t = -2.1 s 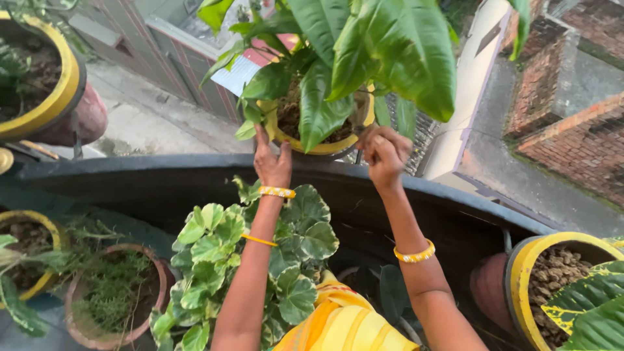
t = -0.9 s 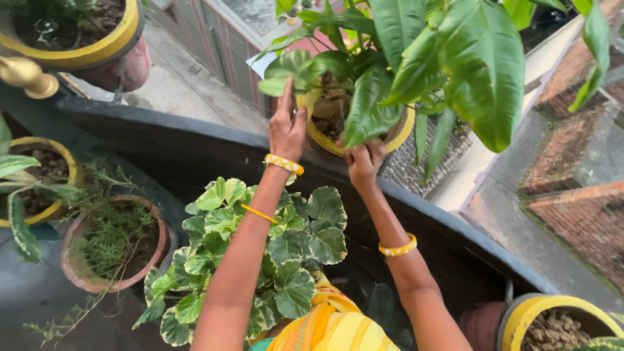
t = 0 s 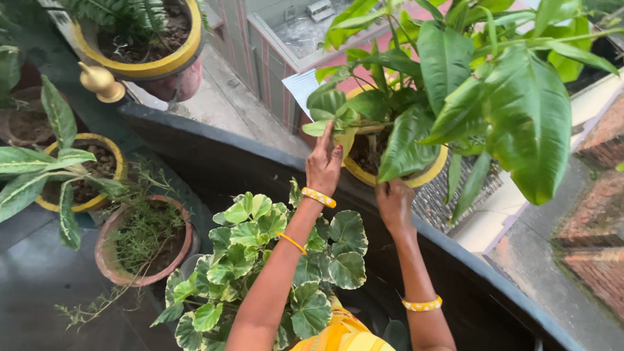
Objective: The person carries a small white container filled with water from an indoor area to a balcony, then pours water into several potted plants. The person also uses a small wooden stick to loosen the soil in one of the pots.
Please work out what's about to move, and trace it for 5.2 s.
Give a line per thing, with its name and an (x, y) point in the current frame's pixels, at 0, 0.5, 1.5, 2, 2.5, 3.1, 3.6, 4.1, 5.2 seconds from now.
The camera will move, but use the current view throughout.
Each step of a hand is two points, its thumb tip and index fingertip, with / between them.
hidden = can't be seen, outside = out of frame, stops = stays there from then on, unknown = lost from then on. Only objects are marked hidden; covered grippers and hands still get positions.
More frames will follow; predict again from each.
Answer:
small wooden digging stick: (373, 158) (379, 184) (364, 155) (370, 162) (364, 156) (382, 175) hidden hidden hidden
left hand: (342, 144)/(329, 119) (343, 141)/(330, 115) (328, 140)/(324, 109) (333, 141)/(326, 114) (332, 143)/(322, 119) (327, 136)/(319, 108) (327, 143)/(320, 116) (328, 142)/(320, 115) (329, 137)/(322, 110)
right hand: (381, 178)/(385, 178) (377, 193)/(384, 177) (369, 180)/(374, 166) (371, 176)/(372, 178) (369, 173)/(373, 174) (386, 185)/(387, 174) (373, 183)/(375, 181) (371, 185)/(378, 176) (398, 182)/(396, 176)

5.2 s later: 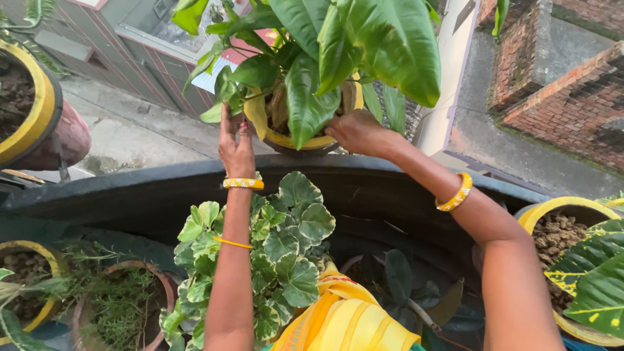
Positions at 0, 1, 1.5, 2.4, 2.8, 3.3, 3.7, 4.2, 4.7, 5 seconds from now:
small wooden digging stick: hidden (305, 130) (328, 131) (335, 125) (336, 125) (336, 123) (332, 128) (339, 125) (323, 130) (343, 125)
left hand: (245, 125)/(223, 101) (252, 124)/(228, 105) (245, 131)/(222, 110) (249, 132)/(226, 110) (256, 133)/(233, 115) (250, 133)/(225, 113) (265, 130)/(242, 117) (265, 139)/(238, 123) (270, 139)/(244, 122) (266, 139)/(238, 121)
right hand: (331, 135)/(327, 130) (338, 143)/(326, 136) (338, 132)/(338, 127) (342, 131)/(341, 123) (319, 128)/(311, 120) (346, 132)/(349, 125) (337, 136)/(336, 134) (346, 136)/(352, 123) (327, 134)/(333, 125) (353, 135)/(358, 128)

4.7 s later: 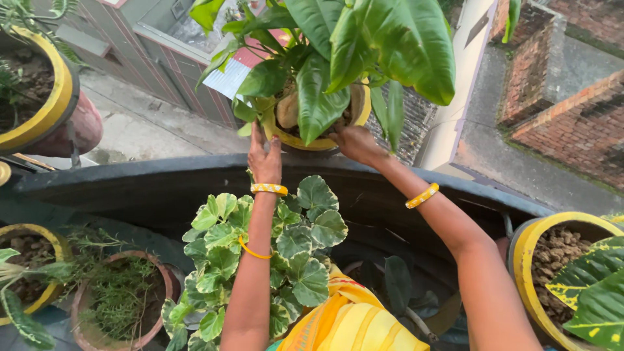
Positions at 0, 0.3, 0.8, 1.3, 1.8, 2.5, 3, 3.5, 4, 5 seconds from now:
small wooden digging stick: (330, 132) (349, 127) (328, 133) (335, 131) (343, 128) (338, 139) (382, 157) (367, 125) (344, 99) (354, 116)
left hand: (277, 137)/(253, 118) (273, 136)/(247, 117) (272, 137)/(246, 121) (272, 139)/(248, 117) (271, 141)/(245, 120) (273, 143)/(246, 123) (321, 153)/(307, 128) (307, 163)/(295, 138) (309, 161)/(299, 132) (310, 177)/(303, 141)
right hand: (333, 135)/(340, 127) (359, 138)/(364, 131) (333, 132)/(333, 130) (348, 138)/(345, 137) (345, 136)/(354, 129) (348, 145)/(355, 146) (378, 161)/(379, 168) (367, 134)/(368, 124) (347, 125)/(348, 103) (347, 128)/(347, 117)

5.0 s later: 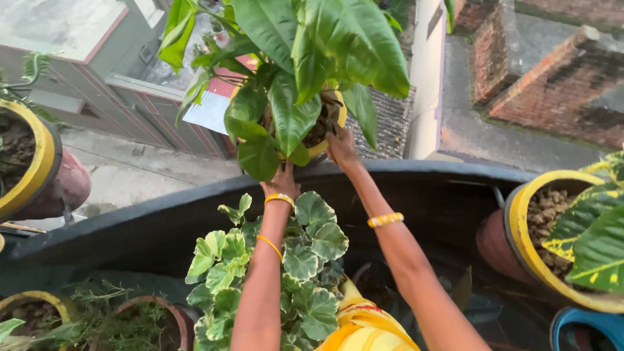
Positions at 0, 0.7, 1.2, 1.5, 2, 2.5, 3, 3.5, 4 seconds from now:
small wooden digging stick: (331, 121) (324, 120) (327, 123) (330, 116) (321, 125) (335, 145) (329, 122) (323, 127) (331, 126)
left hand: (301, 187)/(288, 154) (286, 138)/(272, 106) (285, 155)/(259, 119) (289, 166)/(258, 128) (292, 168)/(264, 130) (291, 168)/(265, 132) (290, 169)/(263, 133) (288, 171)/(262, 134) (287, 174)/(260, 137)
right hand: (327, 133)/(325, 123) (319, 132)/(322, 117) (327, 143)/(328, 125) (328, 130)/(325, 118) (317, 138)/(323, 125) (332, 164)/(339, 143) (323, 132)/(322, 121) (312, 135)/(318, 120) (327, 141)/(331, 125)

